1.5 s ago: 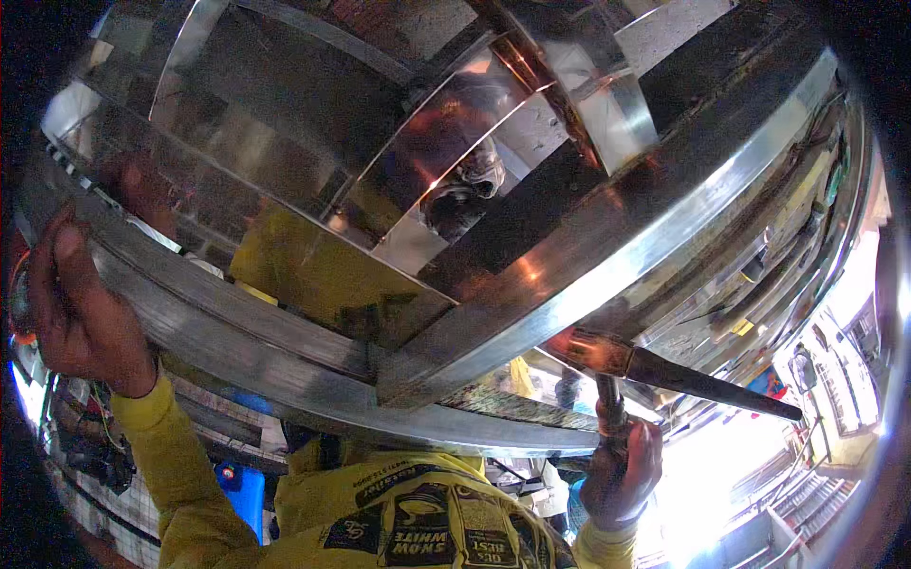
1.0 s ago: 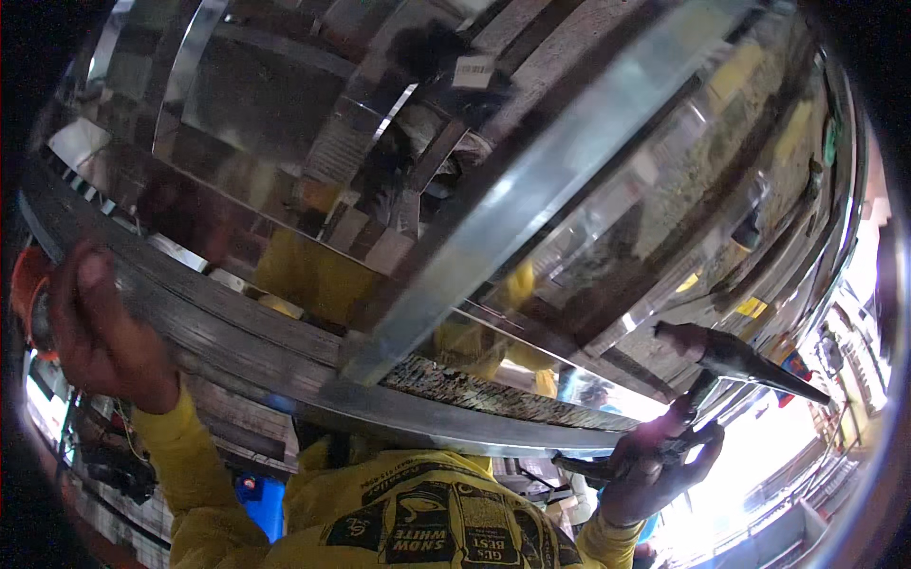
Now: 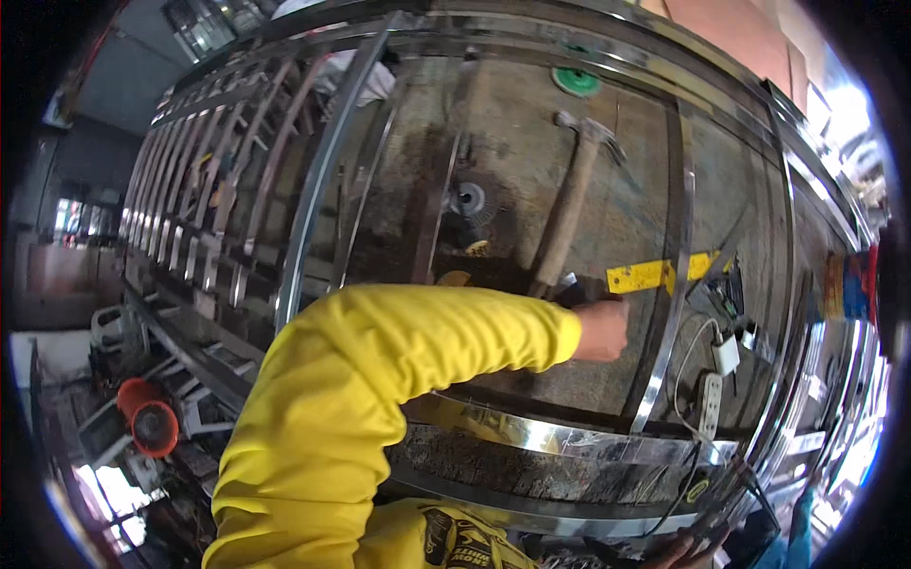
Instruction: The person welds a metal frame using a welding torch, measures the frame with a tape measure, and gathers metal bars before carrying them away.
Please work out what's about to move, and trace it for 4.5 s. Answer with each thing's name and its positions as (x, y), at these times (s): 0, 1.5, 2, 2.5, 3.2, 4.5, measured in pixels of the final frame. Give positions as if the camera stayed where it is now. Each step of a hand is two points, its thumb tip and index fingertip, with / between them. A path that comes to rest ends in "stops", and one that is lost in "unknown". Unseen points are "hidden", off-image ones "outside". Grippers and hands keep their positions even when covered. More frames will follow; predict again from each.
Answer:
TIG welding torch: (726, 512) (476, 282) hidden (412, 286) (377, 336) (383, 342)
left hand: (600, 345)/(594, 336) (284, 423)/(298, 403) (370, 386)/(368, 367) (398, 385)/(399, 364) (407, 402)/(408, 374) (412, 418)/(410, 380)
right hand: (685, 538)/(722, 531) (475, 407)/(551, 324) unknown

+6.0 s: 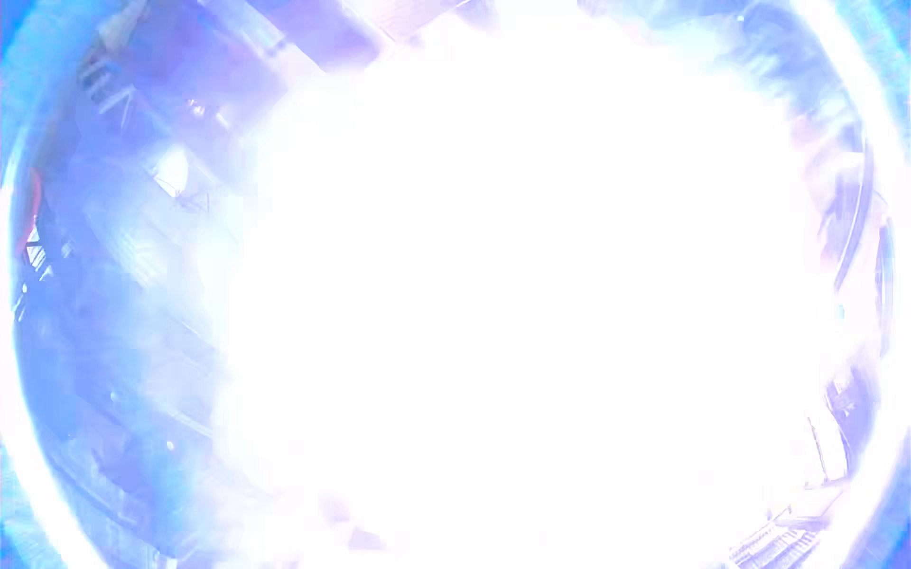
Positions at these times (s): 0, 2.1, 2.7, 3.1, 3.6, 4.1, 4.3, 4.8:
TIG welding torch: hidden hidden (613, 342) (609, 341) (611, 339) (606, 337) (668, 350) (749, 556)
left hand: (586, 447)/(614, 422) (571, 447)/(610, 415) (580, 448)/(620, 415) (567, 438)/(606, 407) (578, 439)/(615, 411) (563, 444)/(601, 416) (591, 442)/(629, 413) (686, 330)/(700, 308)
right hand: (563, 451)/(598, 397) (584, 453)/(612, 407) (595, 460)/(661, 418) (588, 458)/(648, 402) (597, 451)/(662, 407) (588, 451)/(655, 401) (599, 458)/(653, 414) (705, 547)/(732, 542)

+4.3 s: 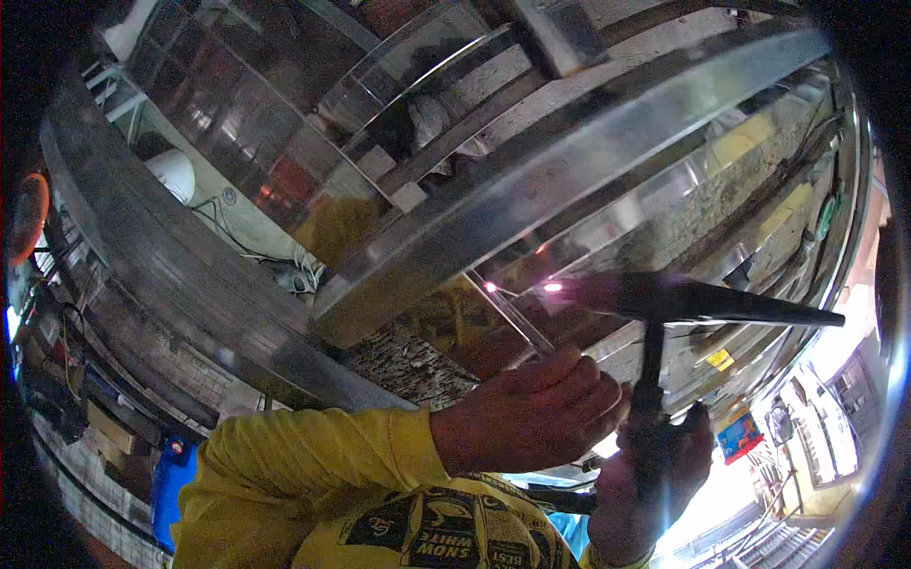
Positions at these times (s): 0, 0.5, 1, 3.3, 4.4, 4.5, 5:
TIG welding torch: (652, 330) (761, 538) (693, 536) (644, 389) (651, 380) stops
wooden-handled claw hammer: hidden (756, 293) (756, 293) (756, 293) (754, 294) (762, 321) (788, 352)
left hand: (577, 431)/(615, 398) (660, 299)/(673, 274) (766, 417)/(782, 402) (725, 54)/outside (740, 47)/(710, 0) (740, 48)/outside (724, 33)/outside
right hand: (588, 448)/(643, 399) (713, 534)/(742, 527) (643, 553)/(657, 547) (600, 447)/(644, 434) (766, 285)/(754, 283) (774, 312)/(767, 299) (770, 354)/(793, 348)

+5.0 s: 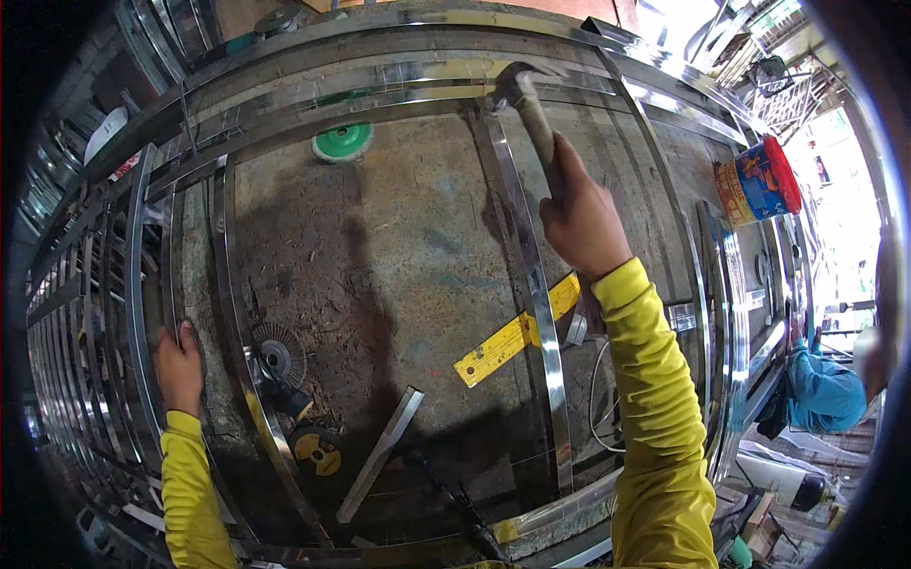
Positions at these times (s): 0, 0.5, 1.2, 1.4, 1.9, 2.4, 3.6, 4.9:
wooden-handled claw hammer: (552, 159) (544, 147) (597, 197) (612, 219) (596, 238) stops
square steel bar: (238, 341) (238, 341) (238, 341) (238, 341) (261, 341) (257, 358) (264, 354) (339, 381)
left hand: (182, 324)/(163, 328) (179, 326)/(159, 328) (186, 321)/(170, 326) (196, 313)/(186, 324) (263, 350)/(248, 344) (274, 379)/(241, 364) (291, 403)/(259, 383) (362, 416)/(338, 400)
right hand: (555, 203)/(558, 138) (561, 199)/(552, 130) (589, 223)/(594, 203) (601, 256)/(617, 226) outside outside outside (523, 531)/(529, 514)

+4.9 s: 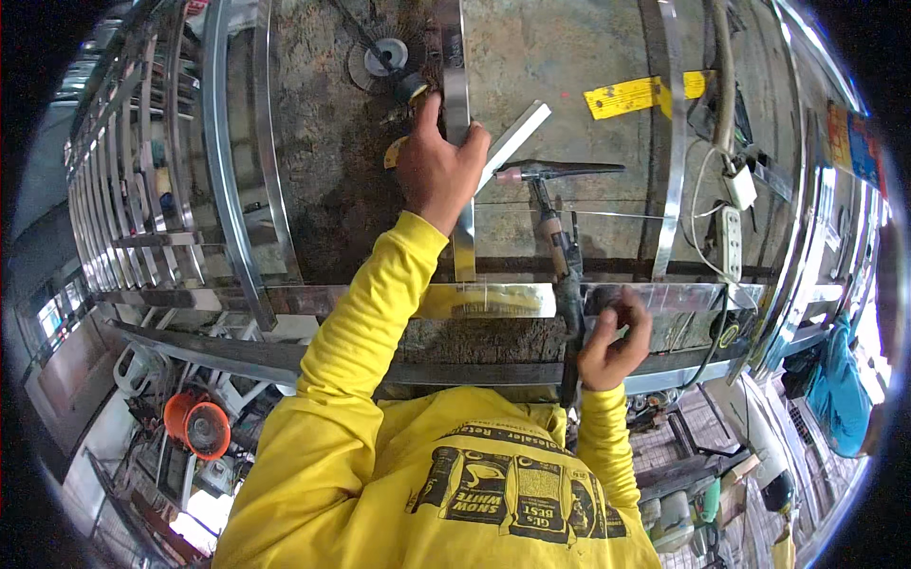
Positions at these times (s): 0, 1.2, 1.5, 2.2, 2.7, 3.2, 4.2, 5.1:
square steel bar: (455, 92) (450, 20) (449, 5) (460, 10) outside outside (436, 44) (680, 188)
left hand: (479, 122)/(453, 105) (490, 139)/(457, 103) (489, 136)/(456, 101) (498, 154)/(473, 130) (495, 146)/(463, 117) (494, 132)/(461, 104) (471, 89)/(460, 77) (514, 250)/(488, 213)
right hand: (610, 311)/(621, 292) (614, 297)/(621, 285) (624, 152)/(631, 123) outside outside (628, 17)/outside (615, 434)/(631, 432) (798, 313)/(782, 324)

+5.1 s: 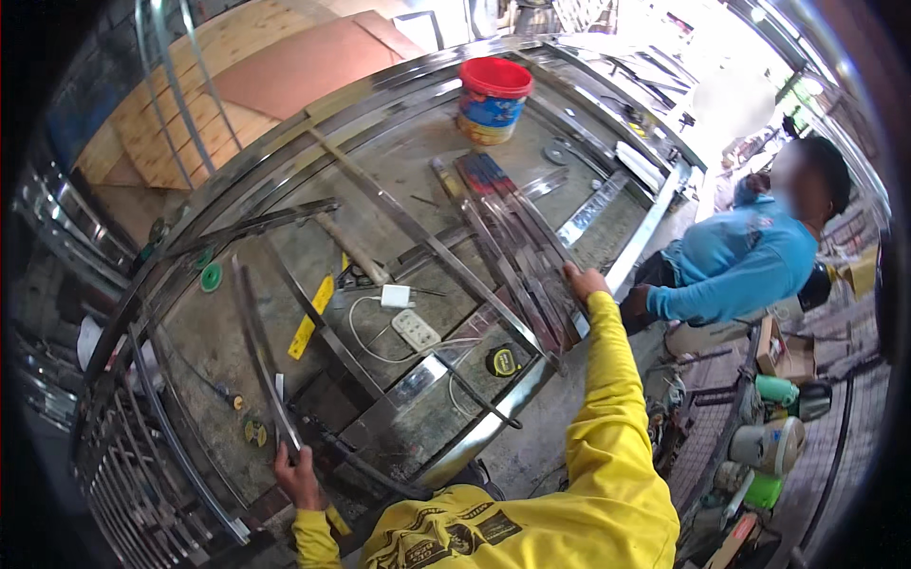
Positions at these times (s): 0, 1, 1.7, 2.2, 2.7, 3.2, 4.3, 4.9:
square steel bar: (268, 381) (173, 491) (161, 482) (175, 470) (193, 442) (419, 286) (427, 223) (427, 223)
square steel bar: (541, 235) (198, 430) (207, 416) (192, 420) (174, 444) (430, 275) (446, 215) (446, 215)
left hand: (303, 445)/(290, 437) (271, 525)/(256, 520) (250, 524)/(243, 514) (260, 526)/(250, 516) (266, 448)/(274, 439) (458, 321)/(462, 310) (325, 472)/(330, 464) (327, 476)/(333, 470)
right hand: (574, 266)/(591, 283) (292, 440)/(304, 432) (276, 420)/(301, 407) (279, 428)/(299, 423) (301, 473)/(320, 468) (475, 364)/(484, 324) (409, 271)/(410, 264) (445, 298)/(435, 289)

